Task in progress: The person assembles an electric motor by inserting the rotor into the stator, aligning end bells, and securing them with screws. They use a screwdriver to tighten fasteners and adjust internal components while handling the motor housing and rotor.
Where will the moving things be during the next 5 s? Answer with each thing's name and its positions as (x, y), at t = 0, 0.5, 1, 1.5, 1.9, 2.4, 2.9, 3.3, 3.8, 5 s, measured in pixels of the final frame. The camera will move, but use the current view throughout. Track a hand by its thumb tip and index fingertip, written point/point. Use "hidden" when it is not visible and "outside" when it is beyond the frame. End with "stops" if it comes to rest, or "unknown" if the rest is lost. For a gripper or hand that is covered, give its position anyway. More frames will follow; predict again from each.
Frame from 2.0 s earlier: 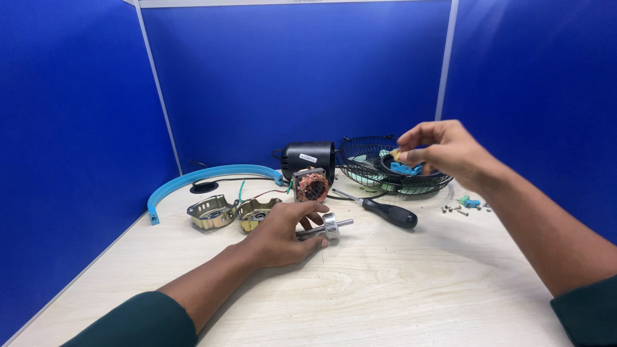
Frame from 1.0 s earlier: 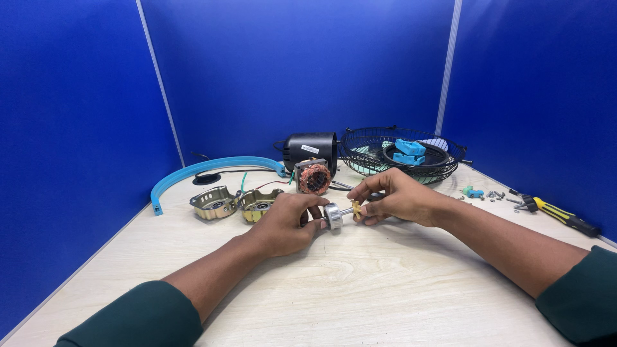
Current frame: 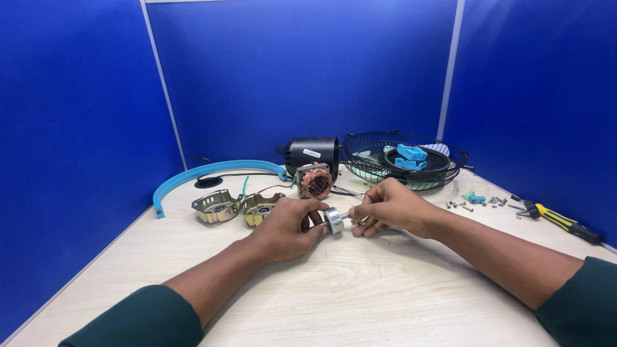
silver rotor with steel shaft: (334, 221) (333, 221) (334, 221) (336, 221) (338, 220) (344, 211) (343, 195) (333, 200) (335, 214) (336, 225)
brass rear motor end bell: (260, 209) (260, 209) (260, 209) (260, 209) (260, 209) (268, 204) (306, 219) (327, 230) (336, 239) (335, 238)
left hand: (322, 229)/(329, 210) (322, 229)/(329, 210) (327, 228)/(331, 210) (328, 229)/(331, 209) (323, 222)/(323, 210) (283, 211)/(249, 211) (308, 228)/(294, 195) (320, 244)/(320, 193) (307, 240)/(322, 181) (334, 254)/(320, 188)
right hand: (352, 211)/(360, 218) (360, 216)/(357, 212) (349, 226)/(343, 217) (352, 226)/(341, 210) (338, 234)/(331, 210) (347, 225)/(343, 200) (343, 201)/(338, 188) (341, 208)/(334, 194) (348, 222)/(332, 196) (337, 216)/(325, 211)

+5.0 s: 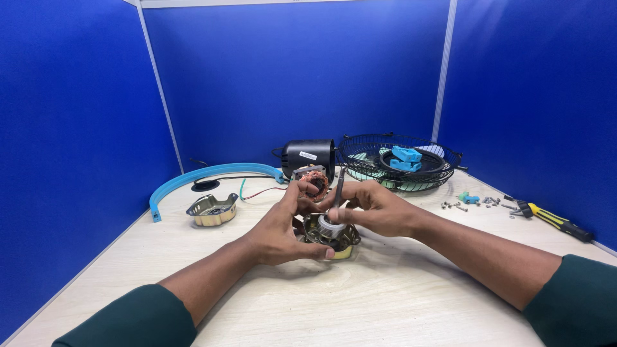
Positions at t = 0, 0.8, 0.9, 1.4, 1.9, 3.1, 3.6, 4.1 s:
silver rotor with steel shaft: (332, 226) (316, 211) (317, 210) (316, 210) (315, 214) (304, 215) (279, 213) (280, 212)
brass rear motor end bell: (330, 238) (303, 212) (304, 211) (304, 214) (302, 218) (290, 217) (264, 215) (267, 214)
left hand: (329, 254)/(315, 189) (323, 245)/(304, 176) (324, 247)/(305, 174) (323, 232)/(304, 188) (315, 234)/(305, 191) (297, 227)/(289, 200) (266, 226)/(269, 197) (268, 225)/(271, 196)
right hand: (333, 216)/(321, 211) (334, 212)/(333, 209) (334, 213)/(334, 209) (335, 212)/(333, 210) (333, 217)/(332, 208) (340, 213)/(337, 207) (337, 192)/(334, 179) (317, 191)/(324, 157)

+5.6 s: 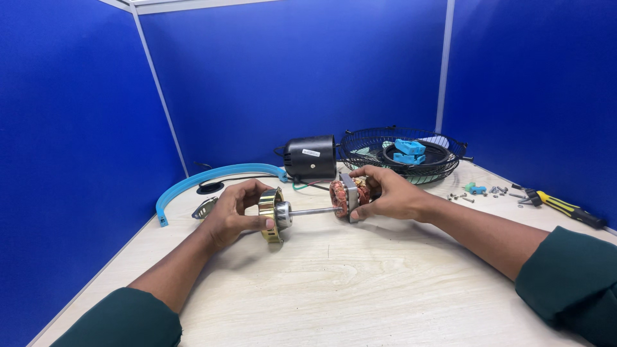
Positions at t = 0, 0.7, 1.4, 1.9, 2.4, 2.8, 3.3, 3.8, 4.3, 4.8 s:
silver rotor with steel shaft: (283, 214) (284, 215) (283, 212) (294, 214) (301, 215) (328, 214) (329, 214) (328, 204) (320, 201) (321, 199)
brass rear motor end bell: (270, 216) (269, 216) (269, 215) (281, 217) (289, 218) (298, 218) (299, 217) (299, 221) (323, 240) (323, 239)
stator with copper windings: (350, 198) (357, 202) (341, 201) (321, 214) (320, 215) (315, 216) (315, 216) (315, 212) (321, 217) (321, 216)
left hand: (272, 225)/(275, 197) (272, 226)/(275, 197) (274, 224)/(271, 197) (285, 227)/(282, 198) (296, 225)/(292, 197) (305, 227)/(301, 196) (306, 226)/(303, 196) (310, 232)/(307, 190) (318, 252)/(313, 206) (319, 234)/(313, 207)
right hand: (352, 219)/(350, 176) (370, 216)/(360, 184) (352, 177)/(349, 185) (333, 199)/(333, 194) (332, 229)/(327, 197) (325, 227)/(319, 200) (326, 230)/(320, 199) (327, 221)/(330, 184) (317, 222)/(322, 184) (337, 234)/(325, 183)

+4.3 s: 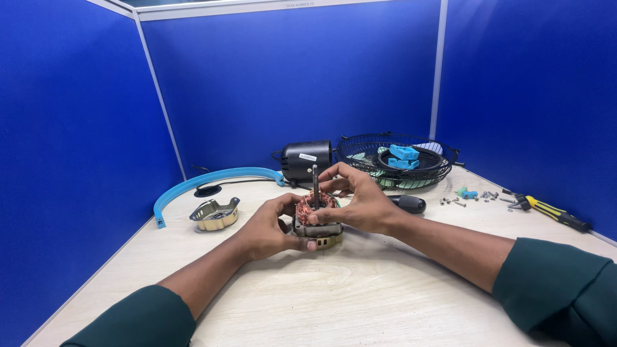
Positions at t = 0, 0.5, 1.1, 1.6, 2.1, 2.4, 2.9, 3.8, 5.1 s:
silver rotor with steel shaft: (316, 200) (318, 199) (309, 199) (308, 201) (307, 201) (309, 201) (311, 200) (300, 196) (300, 196)
brass rear motor end bell: (319, 239) (319, 239) (315, 239) (317, 241) (317, 242) (316, 241) (315, 242) (303, 235) (303, 235)
brass front motor end bell: (215, 215) (215, 215) (215, 215) (215, 215) (215, 215) (215, 215) (215, 215) (220, 189) (286, 172)
stator with copper windings: (317, 216) (318, 214) (311, 216) (311, 216) (310, 217) (310, 217) (311, 217) (302, 211) (301, 212)
left hand: (314, 251)/(309, 206) (315, 233)/(310, 208) (298, 228)/(312, 203) (308, 247)/(311, 205) (308, 249)/(309, 206) (309, 249)/(310, 205) (308, 244)/(307, 206) (240, 200)/(204, 177) (288, 197)/(289, 150)
right hand: (313, 221)/(319, 185) (333, 234)/(322, 183) (339, 235)/(328, 204) (336, 231)/(321, 204) (341, 231)/(350, 219) (341, 216)/(341, 208) (333, 237)/(332, 206) (325, 225)/(324, 197) (300, 152)/(290, 179)

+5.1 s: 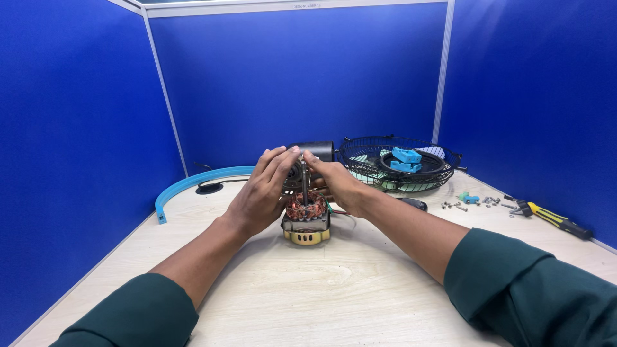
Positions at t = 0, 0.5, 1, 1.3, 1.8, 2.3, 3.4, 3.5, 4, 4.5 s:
brass front motor end bell: (297, 172) (299, 168) (304, 166) (301, 163) (302, 163) (304, 167) (304, 182) (304, 181) (307, 190) (308, 199)
left hand: (294, 198)/(296, 150) (279, 187)/(268, 156) (268, 169)/(287, 171) (268, 159)/(283, 170) (270, 162)/(280, 174) (277, 176)/(281, 167) (291, 194)/(288, 173) (291, 194)/(288, 174) (295, 203)/(289, 180) (299, 214)/(292, 190)
right hand: (308, 152)/(296, 179) (320, 148)/(312, 170) (326, 146)/(319, 170) (325, 142)/(318, 168) (325, 147)/(315, 166) (329, 171)/(319, 156) (322, 197)/(316, 160) (323, 198)/(316, 160) (326, 207)/(314, 171) (328, 216)/(314, 180)

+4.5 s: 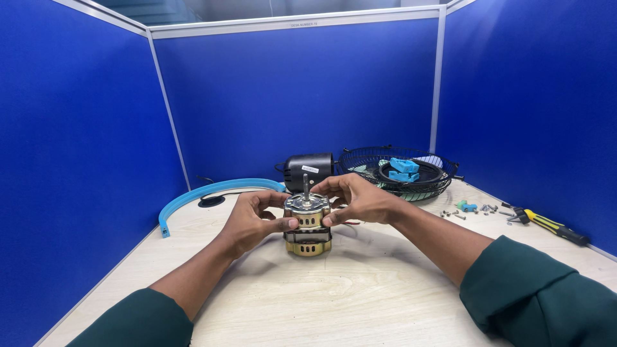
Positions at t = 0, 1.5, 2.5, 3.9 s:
left hand: (298, 226)/(291, 202) (293, 256)/(296, 218) (299, 238)/(301, 216) (286, 206)/(292, 226)
right hand: (326, 228)/(313, 192) (332, 234)/(312, 201) (320, 235)/(314, 204) (322, 203)/(325, 225)

